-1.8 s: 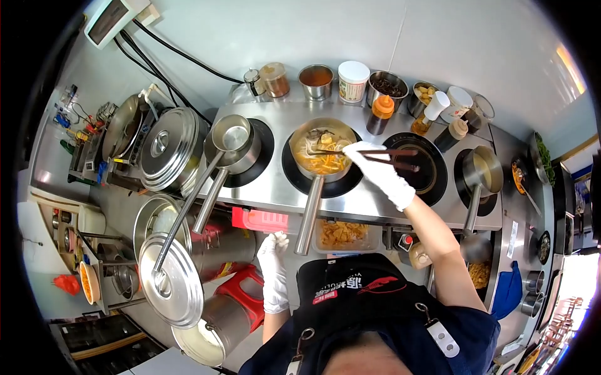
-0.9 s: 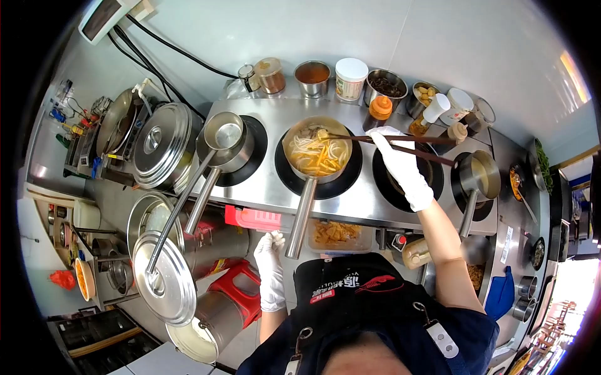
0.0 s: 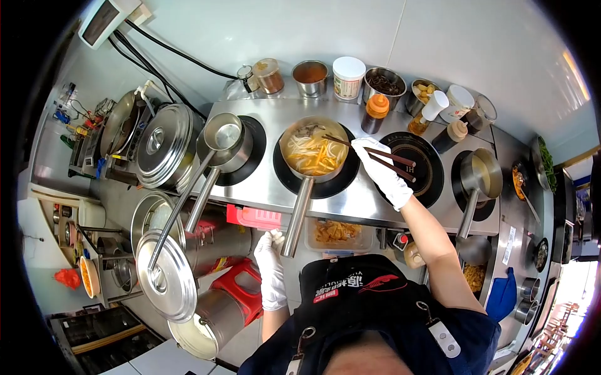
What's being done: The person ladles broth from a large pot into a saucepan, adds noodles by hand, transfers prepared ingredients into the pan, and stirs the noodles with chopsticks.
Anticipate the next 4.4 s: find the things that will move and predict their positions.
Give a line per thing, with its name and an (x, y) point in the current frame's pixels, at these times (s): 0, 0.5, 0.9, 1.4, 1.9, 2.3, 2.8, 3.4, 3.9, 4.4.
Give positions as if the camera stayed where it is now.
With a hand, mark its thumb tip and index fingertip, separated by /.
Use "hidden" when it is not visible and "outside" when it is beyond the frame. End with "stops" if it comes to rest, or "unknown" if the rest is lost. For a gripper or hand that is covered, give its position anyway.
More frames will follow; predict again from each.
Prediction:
pair of long dark brown chopsticks: (372, 153) (372, 153) (373, 151) (364, 154) (344, 137) (357, 104) (357, 122) (386, 124) (360, 152) (370, 150)
left hand: (266, 234)/(274, 230) (266, 232)/(273, 230) (275, 229)/(281, 229) (289, 233)/(290, 231) (293, 233)/(295, 232) stops
right hand: (357, 148)/(356, 145) (358, 147)/(356, 145) (359, 147)/(357, 145) (344, 152)/(342, 149) (325, 135)/(324, 132) (342, 99)/(342, 103) (345, 117)/(345, 118) (369, 120)/(368, 123) (347, 150)/(343, 147) (354, 147)/(351, 144)

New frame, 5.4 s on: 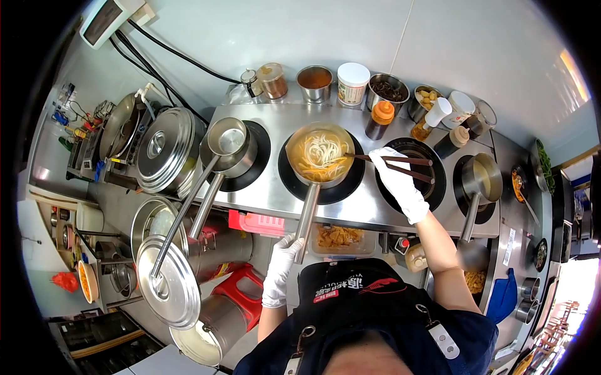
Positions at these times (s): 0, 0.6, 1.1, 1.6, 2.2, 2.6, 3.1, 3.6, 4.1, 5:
pair of long dark brown chopsticks: (387, 162) (367, 170) (387, 161) (368, 177) (367, 175) (383, 169) (383, 168) (375, 162) (377, 163) (380, 163)
left hand: (302, 239)/(303, 236) (302, 239)/(303, 236) (299, 239)/(301, 238) (303, 240)/(305, 239) (287, 236)/(293, 236) (281, 239)/(287, 239) (276, 236)/(282, 236) (281, 232)/(286, 233) (280, 237)/(285, 237) (278, 237)/(284, 236)
right hand: (373, 159)/(372, 159) (350, 168)/(349, 167) (371, 156)/(370, 152) (351, 174)/(348, 169) (355, 173)/(353, 170) (365, 163)/(363, 158) (374, 161)/(368, 159) (359, 155)/(359, 156) (364, 157)/(361, 157) (374, 153)/(368, 156)

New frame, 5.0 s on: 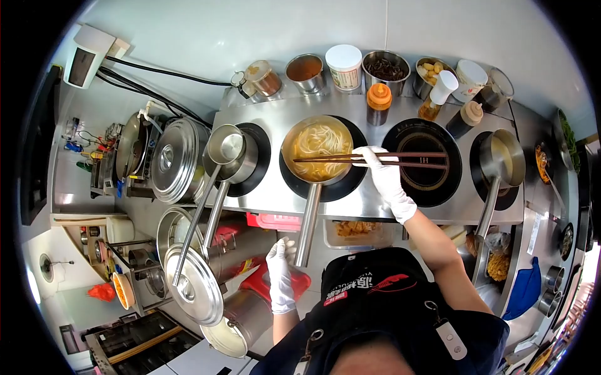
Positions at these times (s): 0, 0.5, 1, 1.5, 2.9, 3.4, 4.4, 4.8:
pair of long dark brown chopsticks: (372, 159) (365, 165) (374, 162) (369, 162) (370, 175) (373, 178) (373, 178) (372, 170)
right hand: (364, 150)/(359, 154) (354, 158)/(348, 159) (372, 151)/(364, 154) (363, 153)/(355, 156) (355, 171)/(355, 168) (358, 175)/(358, 171) (361, 173)/(358, 171) (378, 160)/(364, 166)

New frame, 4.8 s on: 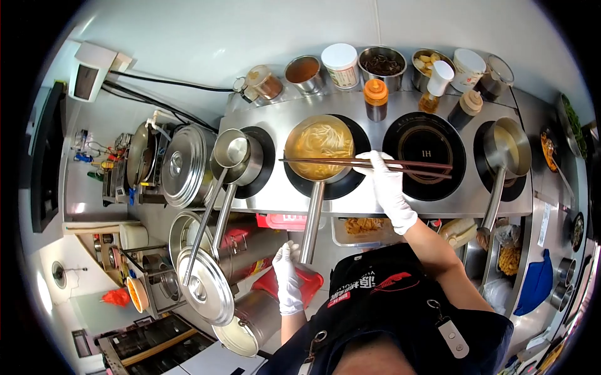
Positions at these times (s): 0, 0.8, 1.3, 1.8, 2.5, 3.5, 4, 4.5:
pair of long dark brown chopsticks: (367, 164) (341, 201) (328, 212) (330, 218) (362, 194) (346, 160) (360, 174) (357, 167)
left hand: (286, 245)/(291, 242) (265, 227)/(258, 220) (254, 238)/(248, 230) (253, 234)/(253, 225) (252, 235)/(255, 226) (288, 247)/(293, 247) (299, 279)/(302, 278) (302, 262)/(304, 264)
right hand: (373, 154)/(360, 161) (375, 179)/(366, 188) (359, 195)/(354, 200) (364, 204)/(357, 210) (403, 186)/(389, 189) (328, 159)/(330, 154) (343, 171)/(343, 171) (340, 164)/(341, 161)

